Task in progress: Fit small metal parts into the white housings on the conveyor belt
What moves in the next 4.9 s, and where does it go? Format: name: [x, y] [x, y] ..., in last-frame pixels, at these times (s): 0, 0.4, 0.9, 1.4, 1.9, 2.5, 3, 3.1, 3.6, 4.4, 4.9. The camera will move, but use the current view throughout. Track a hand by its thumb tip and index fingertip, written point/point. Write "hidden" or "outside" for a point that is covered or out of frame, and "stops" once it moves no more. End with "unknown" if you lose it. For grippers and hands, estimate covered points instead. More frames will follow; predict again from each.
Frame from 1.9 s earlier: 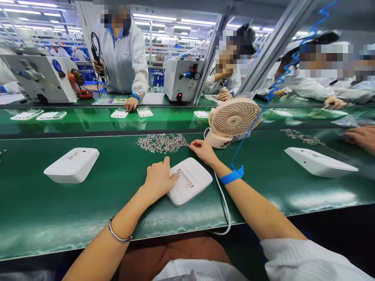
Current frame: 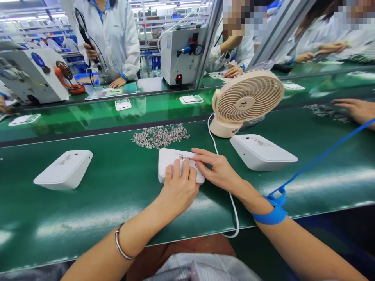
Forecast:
white plastic housing: [180, 165] [180, 166] [156, 174] [63, 171] stops
white plastic housing: [262, 152] [262, 152] [262, 152] [256, 152] [189, 178] [182, 180] [180, 182] [170, 175] [157, 156] [168, 170] [168, 170]
left hand: [197, 181]/[191, 167] [196, 180]/[192, 164] [175, 174]/[168, 167] [140, 156]/[131, 147] [192, 199]/[183, 166] [185, 186]/[172, 162] [168, 173]/[164, 157] [164, 171]/[156, 152] [165, 171]/[166, 161] [186, 183]/[180, 166] [187, 182]/[181, 166]
right hand: [197, 161]/[188, 160] [195, 162]/[188, 162] [215, 140]/[217, 135] [244, 152]/[260, 151] [183, 153]/[181, 149] [165, 150]/[160, 150] [169, 146]/[171, 149] [179, 143]/[180, 145] [186, 144]/[186, 146] [178, 156]/[176, 160] [182, 162]/[173, 163]

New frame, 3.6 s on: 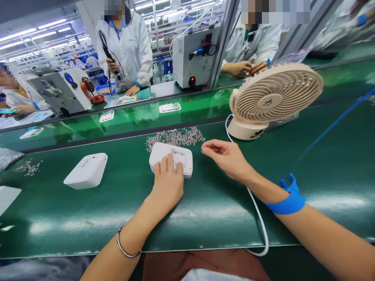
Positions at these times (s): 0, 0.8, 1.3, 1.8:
white plastic housing: [171, 160] [183, 175] stops
left hand: [180, 175]/[180, 165] [203, 188]/[195, 171] [203, 188]/[196, 171] [197, 186]/[193, 173]
right hand: [202, 148]/[202, 150] [193, 160]/[191, 165] [197, 167]/[188, 167] [192, 161]/[192, 159]

